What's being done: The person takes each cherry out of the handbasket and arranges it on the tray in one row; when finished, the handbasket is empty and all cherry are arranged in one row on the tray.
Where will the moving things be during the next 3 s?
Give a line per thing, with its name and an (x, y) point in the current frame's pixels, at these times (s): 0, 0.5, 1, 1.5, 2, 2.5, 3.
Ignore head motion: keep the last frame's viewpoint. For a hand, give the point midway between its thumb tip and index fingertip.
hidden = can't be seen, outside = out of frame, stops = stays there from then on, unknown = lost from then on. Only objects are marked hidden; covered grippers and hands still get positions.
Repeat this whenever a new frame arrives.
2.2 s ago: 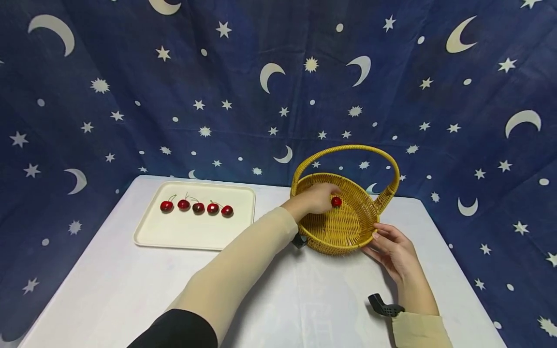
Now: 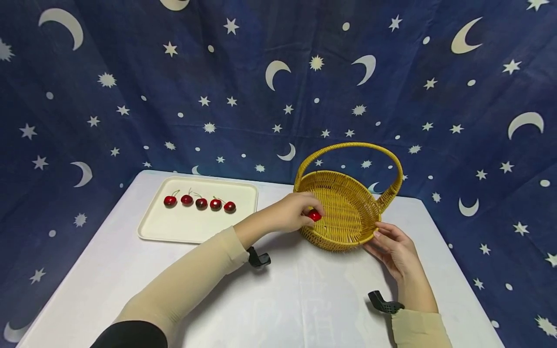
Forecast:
red cherry: (315, 216) (273, 205) (248, 206) (249, 209) (249, 210) (245, 208) (244, 208)
left hand: (321, 222) (281, 208) (254, 210) (252, 215) (251, 212) (246, 210) (245, 208)

